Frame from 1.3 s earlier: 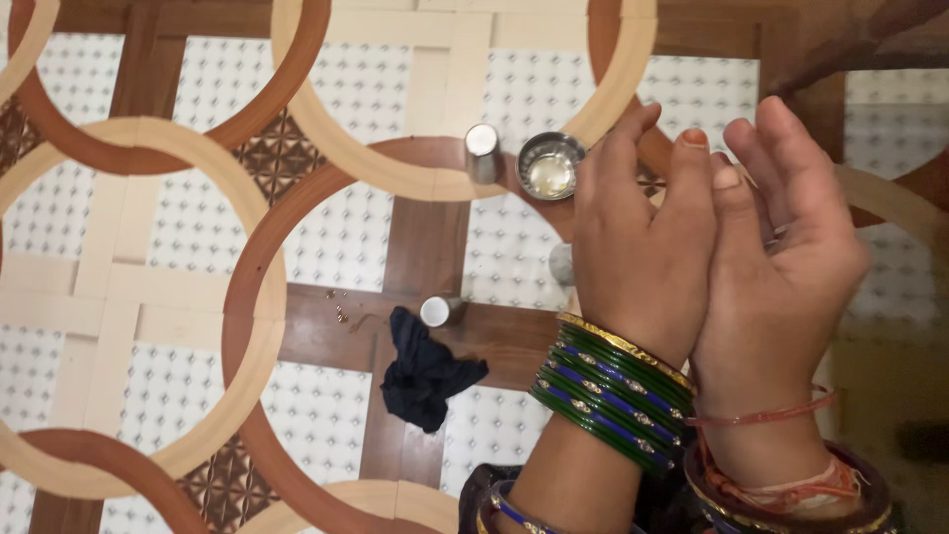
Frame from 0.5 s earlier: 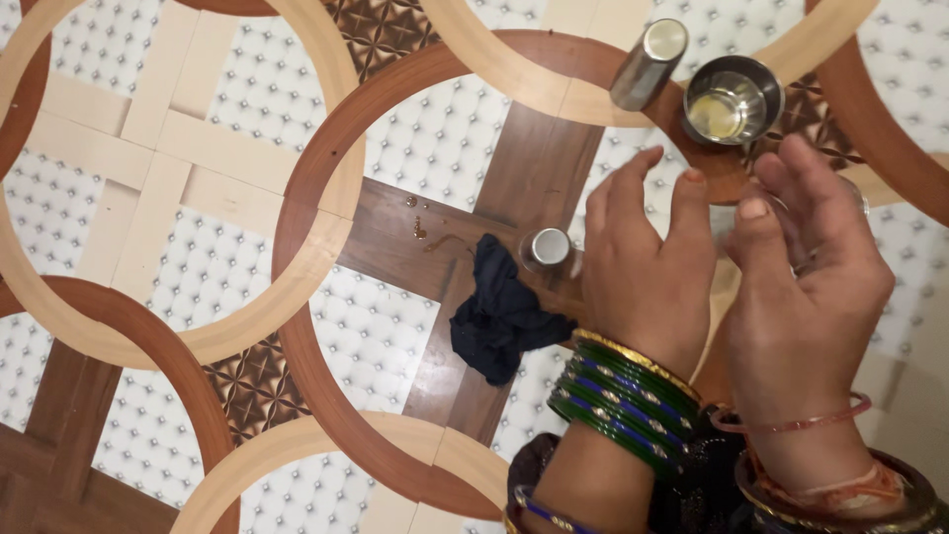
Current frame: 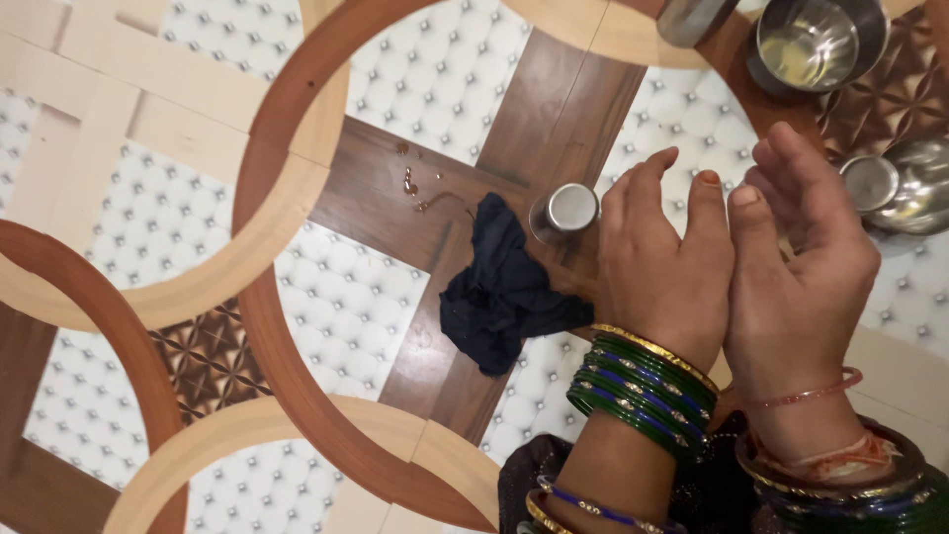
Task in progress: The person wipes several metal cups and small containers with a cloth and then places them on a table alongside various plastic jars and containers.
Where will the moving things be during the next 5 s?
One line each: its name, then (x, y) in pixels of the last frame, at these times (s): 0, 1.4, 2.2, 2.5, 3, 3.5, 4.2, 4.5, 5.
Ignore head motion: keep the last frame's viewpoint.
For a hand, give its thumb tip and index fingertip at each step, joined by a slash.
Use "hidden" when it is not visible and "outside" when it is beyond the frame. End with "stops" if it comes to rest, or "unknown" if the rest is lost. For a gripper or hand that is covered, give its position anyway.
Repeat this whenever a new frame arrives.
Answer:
dark navy cloth: (501, 289) (501, 289) (494, 267) (491, 257) (546, 272) (671, 273) (651, 215) (643, 233) (737, 228)
tall steel tumbler: (564, 214) (564, 214) (564, 214) (564, 214) (564, 214) (583, 208) (563, 220) (570, 235) (685, 286)
left hand: (710, 174)/(671, 149) (583, 292)/(556, 274) (490, 316)/(442, 301) (488, 294)/(446, 290) (513, 286)/(481, 271) (590, 243)/(548, 182) (594, 220)/(545, 205) (587, 209)/(567, 233) (683, 167)/(636, 229)
right hand: (739, 192)/(777, 135) (581, 326)/(585, 270) (493, 304)/(477, 261) (480, 316)/(456, 277) (554, 321)/(550, 288) (684, 291)/(688, 265) (677, 232)/(685, 194) (633, 251)/(668, 158) (776, 180)/(695, 177)

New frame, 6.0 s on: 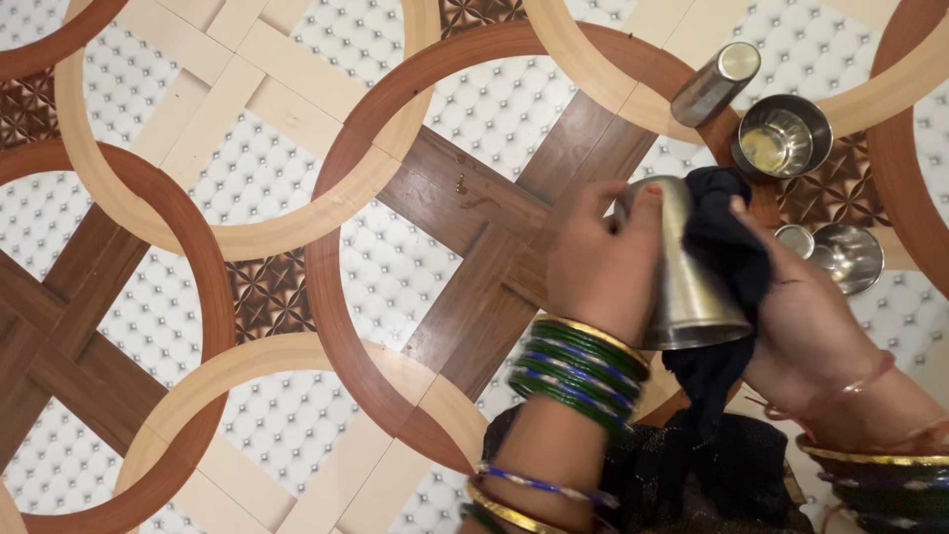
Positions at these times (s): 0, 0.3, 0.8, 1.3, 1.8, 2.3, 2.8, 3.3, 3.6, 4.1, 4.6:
dark navy cloth: (727, 260) (732, 242) (743, 269) (741, 241) (761, 257) (786, 245) (725, 243) (724, 289) (716, 279) (616, 287) (616, 287)
tall steel tumbler: (679, 264) (678, 266) (679, 267) (680, 268) (679, 265) (695, 282) (667, 254) (673, 252) (684, 262) (738, 220) (947, 179)
left hand: (657, 189)/(622, 191) (704, 208)/(645, 223) (675, 197)/(629, 207) (703, 224)/(659, 250) (680, 215)/(643, 220) (722, 257)/(679, 252) (675, 288)/(663, 225) (674, 280)/(666, 221) (681, 288)/(672, 236) (771, 253)/(725, 177) outside
right hand: (738, 208)/(679, 228) (742, 207)/(719, 183) (737, 232)/(688, 233) (755, 210)/(716, 197) (741, 235)/(697, 236) (770, 223)/(734, 213) (719, 238)/(720, 198) (725, 261)/(713, 243) (724, 241)/(709, 233) (765, 271)/(752, 231) outside

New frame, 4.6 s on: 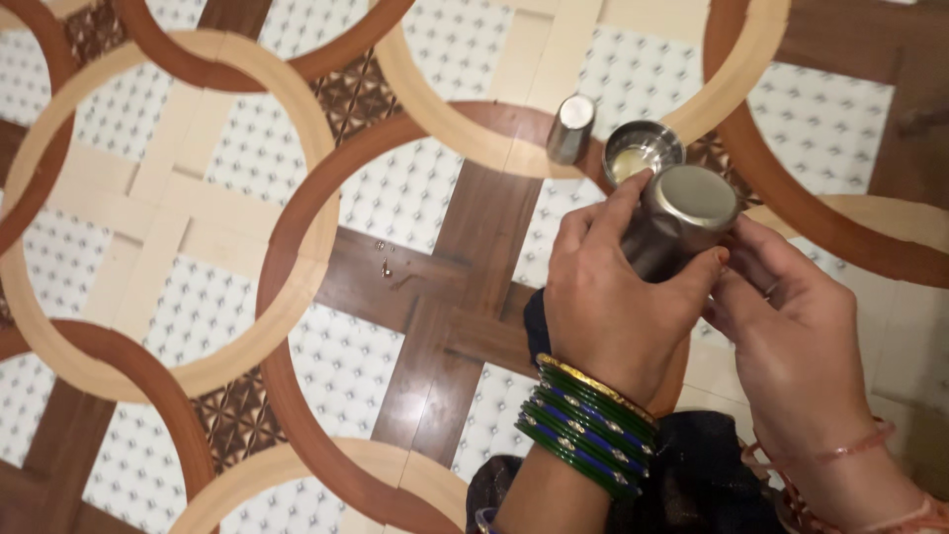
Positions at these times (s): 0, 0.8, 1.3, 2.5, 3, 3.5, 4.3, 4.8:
tall steel tumbler: (679, 223) outside hidden hidden hidden hidden hidden hidden
left hand: (724, 257)/(642, 170) outside unknown
right hand: (718, 270)/(715, 214) outside unknown

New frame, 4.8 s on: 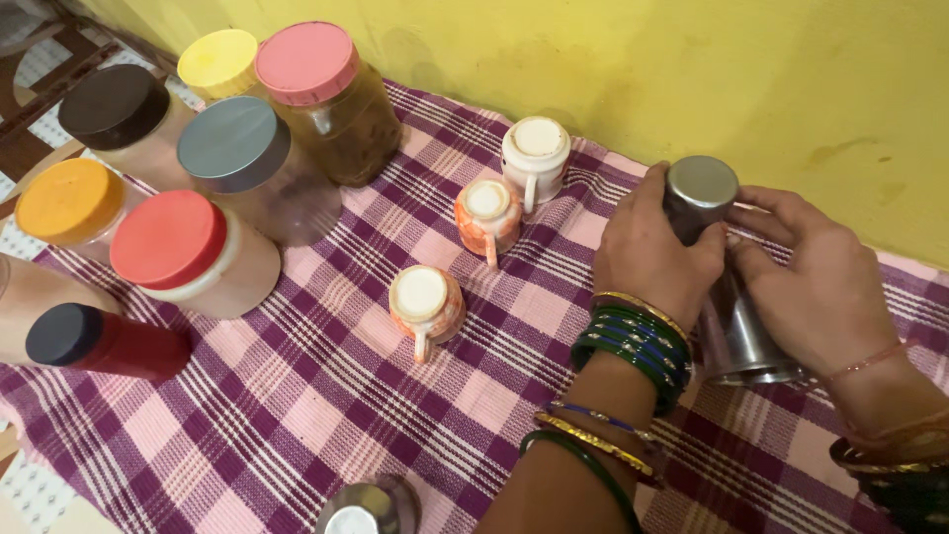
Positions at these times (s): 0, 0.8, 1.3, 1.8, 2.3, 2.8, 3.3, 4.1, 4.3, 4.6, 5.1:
short wide steel cup: (738, 329) (754, 316) (752, 344) (636, 403) outside outside outside outside outside outside outside
left hand: (719, 227)/(658, 165) (734, 283)/(629, 224) (761, 356)/(668, 303) (710, 420)/(577, 325) outside/(378, 411) outside outside outside outside outside outside
right hand: (742, 244)/(741, 197) (743, 309)/(789, 247) (751, 361)/(841, 280) (681, 428)/(731, 300) outside/(529, 407) outside outside outside outside outside outside

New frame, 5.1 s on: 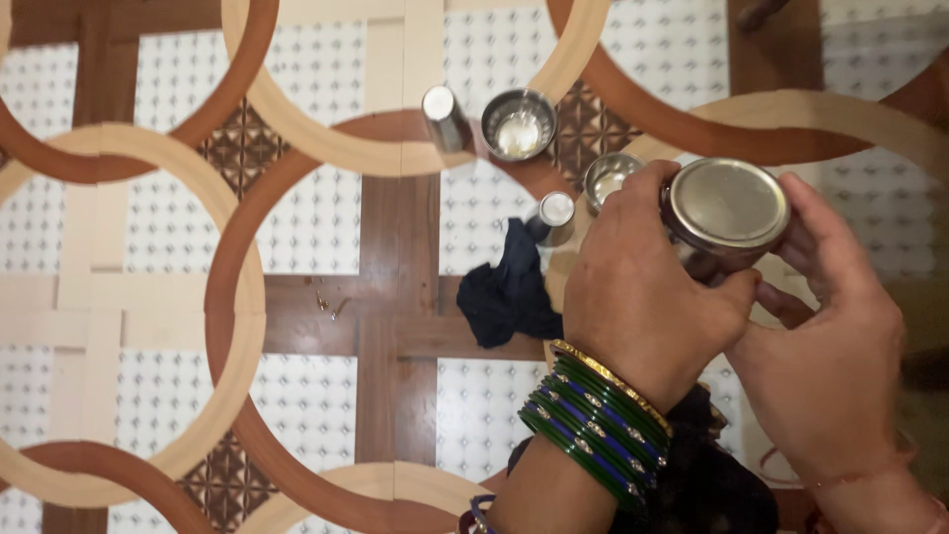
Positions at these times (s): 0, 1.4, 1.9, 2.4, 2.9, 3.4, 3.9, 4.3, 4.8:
short wide steel cup: (724, 218) (526, 275) (559, 267) (576, 260) (591, 255) (582, 257) stops
left hand: (752, 275)/(670, 170) (550, 299)/(494, 256) (581, 285)/(531, 245) (596, 281)/(552, 241) (612, 271)/(564, 234) (618, 258)/(567, 232) (802, 154)/(726, 119) outside outside
right hand: (702, 289)/(781, 179) (532, 285)/(536, 249) (566, 279)/(579, 249) (590, 266)/(594, 241) (611, 257)/(608, 236) (614, 270)/(636, 232) (769, 204)/(822, 150) outside outside

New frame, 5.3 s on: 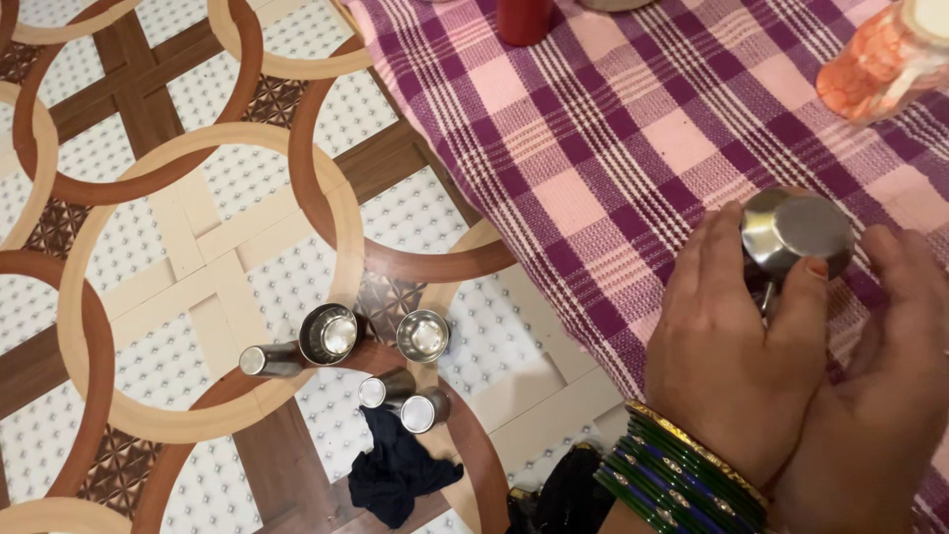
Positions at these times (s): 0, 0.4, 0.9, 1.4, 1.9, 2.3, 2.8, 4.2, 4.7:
dark navy cloth: (394, 472) (394, 472) (394, 472) (394, 472) (394, 472) (394, 472) (394, 472) (350, 518) (359, 488)
small steel teacup with handle: (793, 237) (761, 233) (446, 320) (196, 510) outside outside outside outside outside
left hand: (813, 264)/(726, 209) (808, 268)/(686, 201) (498, 361)/(410, 278) (273, 492)/(212, 449) outside outside outside outside/(331, 532) (308, 533)/(327, 524)
right hand: (794, 277)/(874, 224) (754, 295)/(829, 226) (502, 372)/(543, 286) (272, 523)/(284, 460) outside outside outside/(326, 525) outside/(330, 521) (343, 504)/(347, 492)

